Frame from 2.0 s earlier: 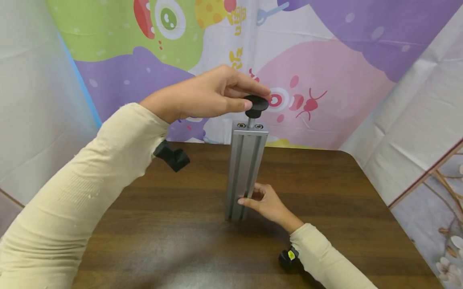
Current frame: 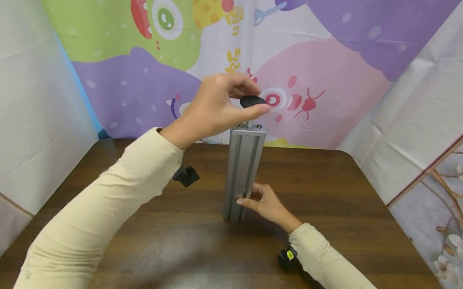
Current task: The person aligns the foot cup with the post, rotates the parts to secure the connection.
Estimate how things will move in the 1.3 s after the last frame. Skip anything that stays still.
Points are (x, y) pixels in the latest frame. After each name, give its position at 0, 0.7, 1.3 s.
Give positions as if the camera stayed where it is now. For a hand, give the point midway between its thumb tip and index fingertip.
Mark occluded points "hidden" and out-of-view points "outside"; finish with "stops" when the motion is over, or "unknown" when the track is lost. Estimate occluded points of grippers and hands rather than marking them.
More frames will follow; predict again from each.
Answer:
left hand: (260, 107) (258, 95) (259, 108)

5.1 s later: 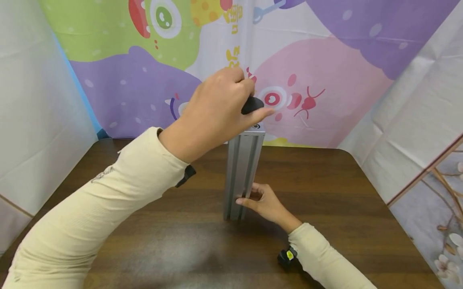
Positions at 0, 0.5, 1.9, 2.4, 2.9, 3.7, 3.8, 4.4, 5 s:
left hand: (254, 113) (256, 107) (260, 108) (255, 111) (256, 108) (259, 101) (262, 103) (253, 112) (257, 105)

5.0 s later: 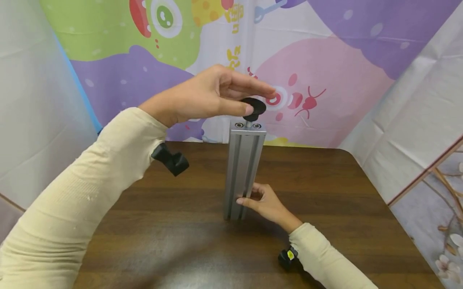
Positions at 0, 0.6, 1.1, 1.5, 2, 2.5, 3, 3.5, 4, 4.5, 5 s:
left hand: (259, 105) (256, 111) (253, 108) (255, 112) (255, 114) (259, 103) (255, 116) (260, 109) (258, 114) stops

